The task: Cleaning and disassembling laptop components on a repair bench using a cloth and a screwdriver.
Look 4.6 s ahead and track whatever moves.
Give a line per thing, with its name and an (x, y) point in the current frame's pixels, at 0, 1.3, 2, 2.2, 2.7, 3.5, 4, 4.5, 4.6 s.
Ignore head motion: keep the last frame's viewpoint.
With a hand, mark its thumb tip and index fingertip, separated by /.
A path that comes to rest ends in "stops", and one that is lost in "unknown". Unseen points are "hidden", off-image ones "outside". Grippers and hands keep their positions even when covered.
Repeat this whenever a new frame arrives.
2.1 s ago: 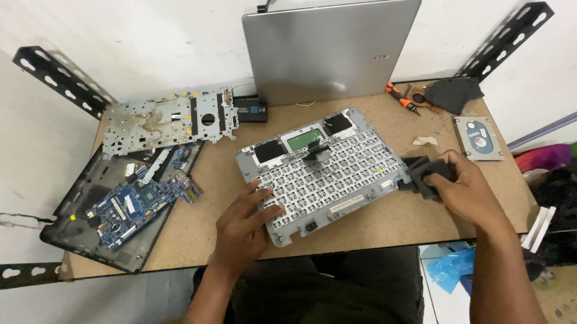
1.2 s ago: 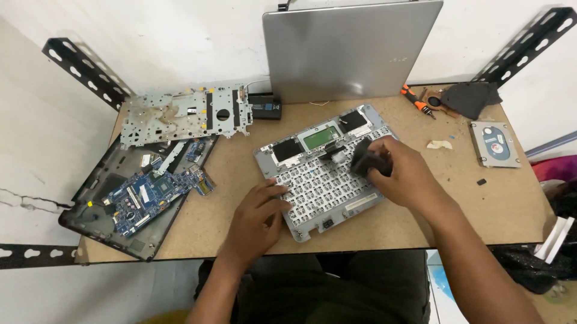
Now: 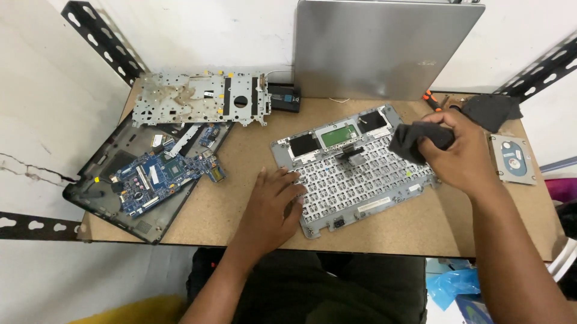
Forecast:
dark gray rectangular cloth: (418, 141) (464, 156) (458, 141) (467, 142) (515, 146) (529, 167) stops
laptop screen with silver lid: (380, 50) (380, 50) (380, 50) (380, 50) (380, 50) (380, 50) (384, 54) (408, 78) (411, 101)
left hand: (300, 202)/(305, 193) (320, 195)/(320, 180) (326, 248)/(325, 234) (319, 241)/(320, 235) (319, 240)/(315, 224) (317, 235)/(313, 228) (320, 235)/(315, 230) (308, 220)/(306, 214) (281, 194)/(288, 180)
right hand: (423, 139)/(421, 130) (470, 162)/(450, 156) (444, 160)/(454, 140) (457, 167)/(461, 147) (522, 178)/(511, 158) (486, 108)/(494, 88) (461, 21)/(475, 32) (488, 89)/(512, 69) (512, 104)/(512, 106)

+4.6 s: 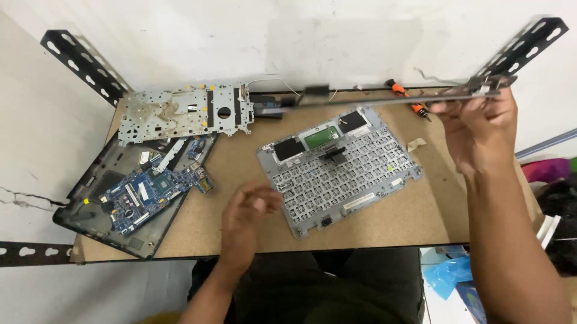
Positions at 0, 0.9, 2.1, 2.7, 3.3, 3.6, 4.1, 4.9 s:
silver laptop keyboard panel: (338, 170) (338, 170) (338, 170) (354, 177) (394, 160) (439, 136) (468, 107) (388, 134)
laptop screen with silver lid: (374, 102) (274, 170) (244, 161) (281, 162) (264, 158) (260, 164) (303, 183) (286, 178)
left hand: (264, 201)/(270, 186) (218, 212)/(214, 178) (202, 218)/(190, 180) (248, 213)/(238, 177) (217, 212)/(214, 183) (204, 215)/(204, 185) (242, 212)/(247, 182) (279, 202)/(248, 168)
right hand: (466, 97)/(467, 99) (420, 160)/(415, 154) (370, 137)/(388, 131) (353, 129)/(383, 125) (442, 120)/(439, 113) (519, 106)/(518, 99) (557, 105)/(570, 115) (464, 112)/(461, 102)

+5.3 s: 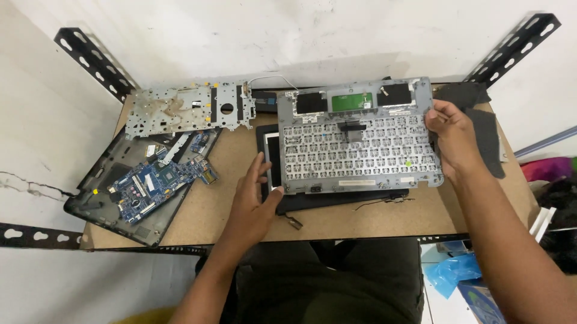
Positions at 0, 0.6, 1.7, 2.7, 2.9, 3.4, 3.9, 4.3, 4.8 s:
silver laptop keyboard panel: (358, 138) (338, 155) (340, 154) (342, 160) (343, 160) stops
laptop screen with silver lid: (272, 171) (261, 148) hidden hidden hidden hidden hidden hidden hidden
left hand: (280, 188)/(259, 153) (279, 192)/(267, 160) (278, 194)/(267, 166) (279, 200)/(270, 195) (280, 199)/(270, 194) (277, 205)/(262, 207) (278, 199)/(272, 192) (275, 201)/(263, 202) (272, 202)/(260, 205)
right hand: (426, 113)/(423, 106) (401, 127)/(401, 118) (415, 127)/(416, 112) (433, 129)/(430, 146) (438, 132)/(429, 150) (422, 182)/(429, 194) (421, 186)/(429, 196) (421, 185)/(428, 197) (415, 186)/(423, 198)

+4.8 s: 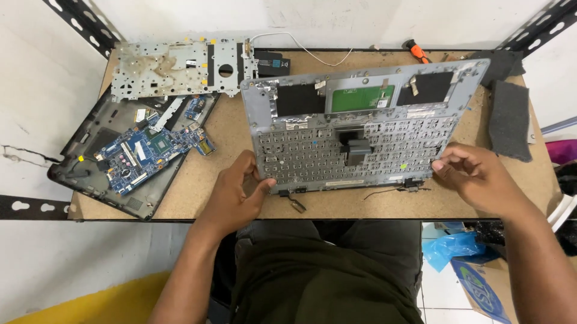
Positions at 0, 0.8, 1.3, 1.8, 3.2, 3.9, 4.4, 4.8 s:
silver laptop keyboard panel: (357, 138) (346, 138) (341, 142) (343, 145) (341, 143) (342, 140) (347, 159) (341, 162)
left hand: (275, 178)/(261, 180) (280, 176)/(278, 159) (278, 177)/(270, 135) (276, 176)/(278, 152) (411, 195)/(405, 201) (303, 121)/(286, 99) (288, 168)/(269, 151) (286, 199)/(269, 178)
right hand: (433, 166)/(440, 180) (430, 171)/(419, 156) (426, 171)/(425, 143) (432, 201)/(425, 181) (420, 197)/(418, 191) (430, 177)/(424, 168) (427, 151)/(426, 135) (398, 153)/(395, 142)

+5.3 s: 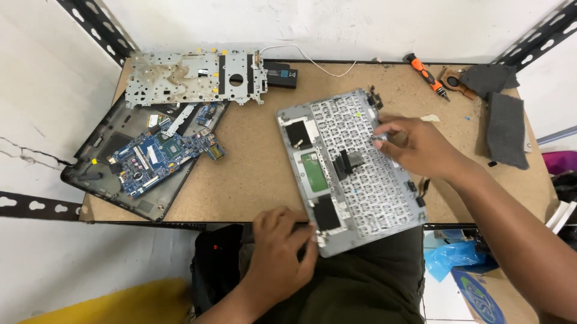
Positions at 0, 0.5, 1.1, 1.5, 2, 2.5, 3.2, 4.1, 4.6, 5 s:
silver laptop keyboard panel: (350, 171) (339, 165) (350, 155) (354, 146) stops
orange and black screwdriver: (426, 76) (426, 76) (426, 76) (421, 65) (427, 58) (404, 102) (393, 122) (388, 127) (386, 131) (389, 134)
left hand: (314, 237)/(316, 232) (355, 263)/(366, 232) (381, 253)/(403, 224) (390, 243)/(397, 222) (333, 119)/(333, 115) (375, 153)/(375, 123) (363, 150)/(366, 134) (353, 146)/(362, 129) (357, 145)/(368, 128) (373, 135)/(387, 112)
right hand: (376, 144)/(372, 137) (331, 125)/(329, 122) (324, 121)/(319, 115) (423, 73)/(425, 63) (429, 71)/(429, 54) (402, 104)/(396, 89) (386, 137)/(378, 126) (383, 140)/(376, 130) (384, 145)/(370, 134) (383, 148)/(375, 140)

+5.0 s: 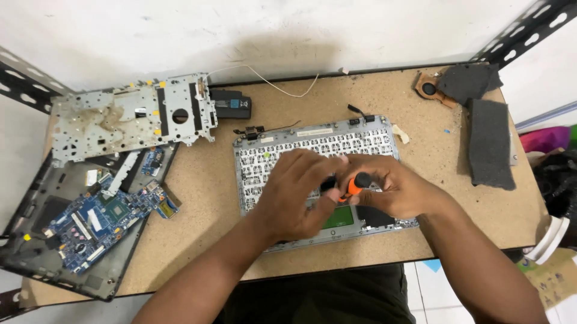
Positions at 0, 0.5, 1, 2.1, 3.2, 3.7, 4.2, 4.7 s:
orange and black screwdriver: (354, 186) (369, 190) hidden hidden hidden hidden hidden hidden
left hand: (334, 194)/(349, 164) (378, 190)/(384, 169) (362, 176)/(385, 158) (360, 176)/(360, 199) (363, 175)/(363, 202) (356, 172)/(366, 195) (362, 177)/(369, 198) (358, 175)/(363, 200)
right hand: (351, 197)/(339, 192) (348, 203)/(339, 199) (335, 209)/(334, 188) (350, 200)/(345, 199) (348, 204)/(343, 193) (351, 196)/(341, 191) (356, 197)/(346, 193) (346, 205)/(344, 186)

